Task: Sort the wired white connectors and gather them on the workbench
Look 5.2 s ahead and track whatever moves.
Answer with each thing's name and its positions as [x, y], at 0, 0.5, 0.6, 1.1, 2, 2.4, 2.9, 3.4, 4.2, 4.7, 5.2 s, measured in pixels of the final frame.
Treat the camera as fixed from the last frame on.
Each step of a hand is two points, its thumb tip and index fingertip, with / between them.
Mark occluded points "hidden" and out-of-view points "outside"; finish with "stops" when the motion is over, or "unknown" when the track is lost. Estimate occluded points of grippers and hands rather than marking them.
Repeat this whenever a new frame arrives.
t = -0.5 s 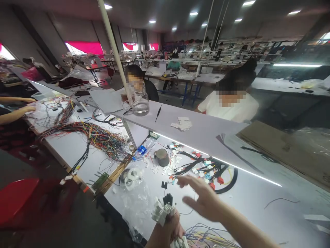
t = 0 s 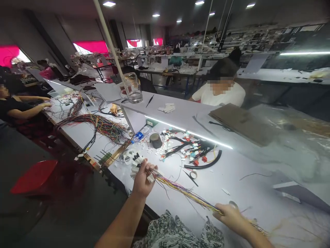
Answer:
long multicolored wire bundle with white connectors: [154, 174] [185, 195] [195, 202] [203, 214] [198, 213] [199, 213] [195, 209] [187, 209] [179, 208] [174, 200] [174, 195]
bunch of short wires with white connectors: hidden hidden hidden hidden [205, 208] [206, 208] [210, 203] [224, 198] [226, 199] [191, 138] [185, 109]
left hand: [146, 161]/[147, 162] [180, 178]/[180, 178] [191, 185]/[191, 182] [206, 199]/[208, 197] [200, 199]/[200, 196] [200, 195]/[201, 192] [199, 193]/[195, 194] [186, 190]/[183, 192] [179, 189]/[176, 191] [176, 188]/[173, 188] [177, 187]/[173, 184]
right hand: [214, 213]/[217, 219] outside/[286, 234] outside/[263, 222] [203, 211]/[196, 204] [208, 201]/[201, 196] [212, 201]/[203, 195] [216, 198]/[213, 201] [232, 196]/[229, 194] [231, 190]/[230, 199] [188, 144]/[191, 151] [183, 114]/[184, 106]

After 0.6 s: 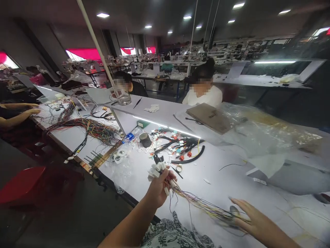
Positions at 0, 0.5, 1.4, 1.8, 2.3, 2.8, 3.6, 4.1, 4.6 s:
long multicolored wire bundle with white connectors: [170, 183] [177, 193] [174, 194] [175, 194] [174, 193] [169, 195] [162, 195] [158, 189] [157, 185]
bunch of short wires with white connectors: hidden hidden [184, 193] [185, 193] [190, 190] [202, 185] [203, 185] [171, 133] [167, 109]
left hand: [167, 170]/[168, 168] [181, 181]/[183, 181] [176, 183]/[177, 181] [177, 179]/[179, 178] [177, 179]/[174, 181] [169, 179]/[166, 181] [162, 180]/[160, 181] [160, 179]/[158, 179] [160, 177]/[158, 176]
right hand: [237, 218]/[230, 199] [177, 190]/[173, 187] [181, 182]/[178, 180] [185, 183]/[180, 180] [191, 182]/[190, 185] [205, 180]/[203, 179] [204, 175]/[203, 182] [162, 135]/[167, 141] [162, 112]/[164, 106]

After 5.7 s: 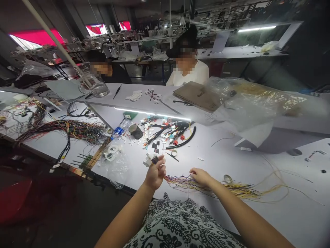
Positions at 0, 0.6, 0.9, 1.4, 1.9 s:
long multicolored wire bundle with white connectors: [164, 175] [159, 179] [153, 180] [148, 176] [150, 171]
single short wire with white connector: [192, 174] [191, 170] [195, 167] [146, 96] hidden
left hand: [164, 160]/[162, 156] [158, 164]/[158, 161] [150, 165]/[150, 163] [151, 166]/[155, 165] [155, 177]/[159, 178]
right hand: [191, 176]/[190, 174] [192, 171]/[190, 171] [194, 165]/[195, 166] [150, 100]/[148, 95] [148, 139]/[148, 139]

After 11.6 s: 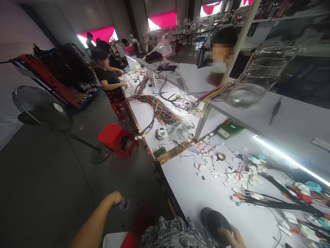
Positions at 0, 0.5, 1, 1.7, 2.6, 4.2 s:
dark round cup: hidden [212, 220] [202, 198] stops
black cable harness with colored connectors: [284, 196] [284, 196] [284, 196] [307, 227] outside outside

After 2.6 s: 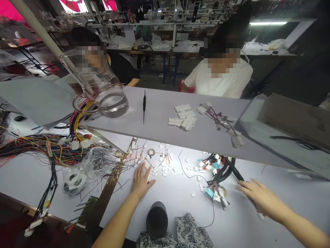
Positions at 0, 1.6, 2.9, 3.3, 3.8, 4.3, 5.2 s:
black cable harness with colored connectors: [223, 178] [217, 173] [217, 173] [217, 173] [217, 173] [217, 173] [221, 177]
pile of small white connectors: [161, 162] [163, 169] [164, 172] [169, 183] [167, 190] [167, 190] [175, 192]
left hand: [153, 179]/[151, 166] [155, 149]/[154, 147] unknown
right hand: [244, 192]/[231, 187] [179, 179]/[178, 170] [181, 196]/[179, 188] [180, 200]/[177, 193] [188, 218]/[184, 209] [194, 225]/[190, 215] [246, 197]/[245, 192]

